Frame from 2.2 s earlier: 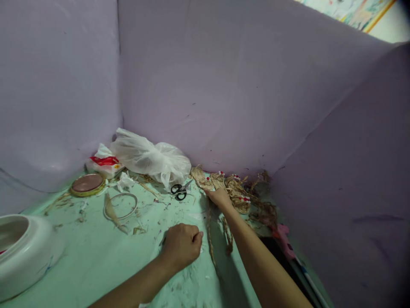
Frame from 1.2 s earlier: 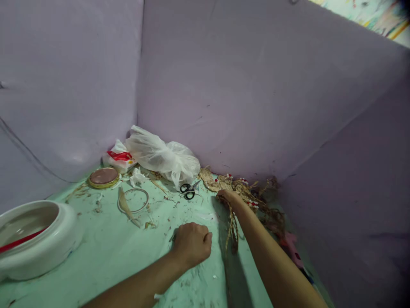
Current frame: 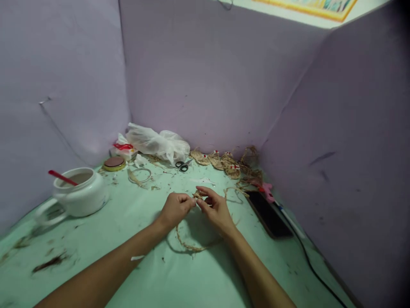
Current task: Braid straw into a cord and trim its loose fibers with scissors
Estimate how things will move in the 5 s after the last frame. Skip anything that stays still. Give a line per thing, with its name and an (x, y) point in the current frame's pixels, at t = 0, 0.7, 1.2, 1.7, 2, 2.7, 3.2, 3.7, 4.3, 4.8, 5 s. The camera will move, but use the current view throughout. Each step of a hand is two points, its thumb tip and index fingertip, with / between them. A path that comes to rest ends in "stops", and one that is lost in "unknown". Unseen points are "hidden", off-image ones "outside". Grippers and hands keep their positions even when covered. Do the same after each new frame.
braided straw cord: (184, 240) (193, 211) (175, 195) (167, 192) (178, 202) (180, 197) (168, 183) (185, 216) (184, 220) stops
left hand: (197, 200)/(191, 210) (190, 206)/(185, 212) (170, 189)/(162, 194) (163, 190)/(161, 190) (177, 195)/(181, 192) (179, 195)/(171, 201) (163, 178)/(155, 188) (188, 200)/(192, 184) (196, 211)/(194, 212) (196, 218)/(192, 217) (194, 227)/(191, 225)
right hand: (198, 200)/(196, 188) (205, 214)/(195, 211) (203, 209)/(199, 198) (206, 200)/(203, 202) (202, 203)/(200, 208) (215, 196)/(214, 183) (209, 193)/(205, 190) (197, 205)/(193, 211) (193, 203)/(193, 205) (199, 198)/(200, 199) (203, 196)/(202, 198)

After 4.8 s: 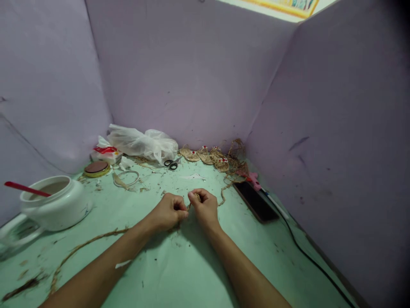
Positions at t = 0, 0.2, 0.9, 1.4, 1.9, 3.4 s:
braided straw cord: (176, 217) (176, 218) (172, 224) (174, 230) (170, 224) (185, 171)
left hand: (187, 214)/(183, 214) (186, 222)/(183, 221) (190, 210)/(183, 216) (185, 205)/(181, 214) (175, 194)/(173, 202) (196, 168)/(194, 172)
right hand: (189, 193)/(190, 195) (193, 191)/(192, 193) (193, 207)/(189, 203) (193, 211)/(201, 209) (199, 203)/(193, 198) (222, 177)/(220, 164)

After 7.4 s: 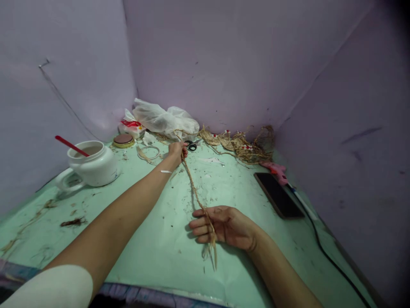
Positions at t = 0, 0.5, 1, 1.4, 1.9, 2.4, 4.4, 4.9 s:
braided straw cord: (192, 182) (190, 179) (193, 181) (198, 178) (198, 180) (195, 168) (202, 167) (200, 168)
black-handled scissors: (193, 145) (193, 145) (193, 145) (193, 145) (193, 145) (190, 144) (186, 148) (177, 150)
right hand: (206, 212)/(195, 215) (203, 235)/(194, 239) (203, 203)/(197, 203) (200, 204)/(200, 204) (202, 203)/(202, 202) (203, 201)/(203, 200) (206, 201)/(206, 198) (206, 199)/(204, 195)

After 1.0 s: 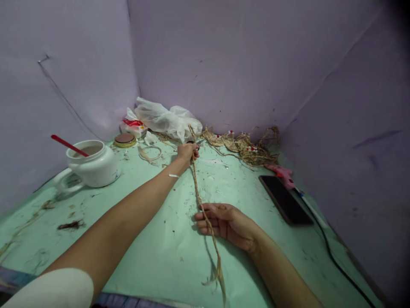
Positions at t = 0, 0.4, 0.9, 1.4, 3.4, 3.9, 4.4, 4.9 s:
braided straw cord: (196, 184) (202, 181) (201, 183) (199, 171) (207, 170) (205, 171) (215, 172) (215, 173)
black-handled scissors: (195, 144) (195, 144) (195, 144) (194, 145) (189, 149) (180, 151) (197, 199) (198, 196)
left hand: (198, 143)/(198, 145) (197, 146)/(195, 146) (202, 153)/(198, 154) (186, 141)/(183, 139) (185, 150)/(191, 146) (190, 158)/(188, 151) (191, 211)/(198, 191) (188, 204)/(198, 190)
right hand: (207, 208)/(201, 208) (204, 210)/(205, 209) (206, 208)/(207, 206) (208, 206)/(207, 204) (211, 206)/(210, 203) (211, 204)/(209, 199) (218, 198)/(220, 193) (218, 199)/(217, 193)

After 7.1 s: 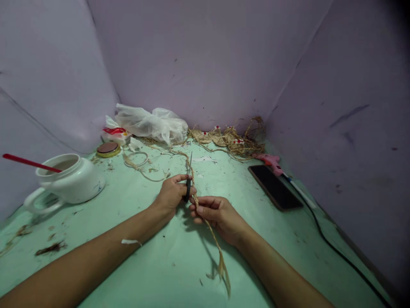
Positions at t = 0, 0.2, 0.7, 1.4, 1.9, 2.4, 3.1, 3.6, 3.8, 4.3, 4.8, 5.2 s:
braided straw cord: (192, 174) (187, 175) (184, 180) (205, 160) (209, 158) (199, 160) (196, 163) (198, 163) (202, 164) (186, 177) (202, 172) (200, 171)
black-handled scissors: (189, 179) (180, 168) (182, 169) (195, 195) (194, 196) (193, 192) (192, 192) (192, 193) (186, 180) (180, 169) (190, 177) (193, 194)
left hand: (198, 187)/(192, 177) (191, 177)/(183, 168) (192, 177)/(184, 169) (186, 207)/(195, 187) (181, 203)/(196, 190) (184, 203)/(193, 185) (181, 202)/(193, 185) (180, 202)/(193, 188) (185, 193)/(188, 183) (192, 175)/(184, 169) (193, 194)/(191, 180) (183, 205)/(194, 185)
right hand: (195, 211)/(192, 202) (192, 220)/(197, 203) (190, 216)/(195, 215) (209, 196)/(210, 189) (211, 196)/(214, 192) (217, 189)/(215, 189) (221, 185)/(218, 182) (223, 184)/(220, 180) (221, 186)/(219, 184) (197, 220)/(198, 217) (204, 200)/(204, 196) (208, 199)/(206, 191)

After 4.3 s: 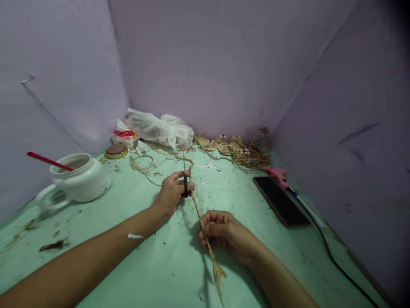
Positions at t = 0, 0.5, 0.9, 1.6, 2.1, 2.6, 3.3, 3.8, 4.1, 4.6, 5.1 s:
braided straw cord: (191, 184) (207, 180) (205, 178) (203, 179) (212, 180) (206, 181) (206, 182) (208, 180) (208, 182) (208, 183) (217, 186)
black-handled scissors: (185, 175) (195, 184) (196, 202) (194, 202) (191, 190) (199, 203) (196, 203) (196, 199) (197, 200) (196, 201) (192, 191)
left hand: (197, 182)/(189, 175) (197, 201)/(196, 187) (186, 211)/(198, 192) (180, 210)/(197, 198) (182, 202)/(191, 195) (188, 214)/(199, 193) (182, 210)/(197, 198) (186, 210)/(197, 193) (187, 211)/(197, 192) (184, 212)/(199, 194) (185, 201)/(193, 194)
right hand: (200, 229)/(201, 225) (207, 209)/(208, 204) (212, 208)/(210, 199) (213, 208)/(209, 204) (213, 207)/(215, 203) (213, 205)/(213, 198) (213, 206)/(212, 203) (216, 201)/(213, 198) (215, 204)/(210, 195) (213, 206)/(210, 206) (216, 213)/(214, 204)

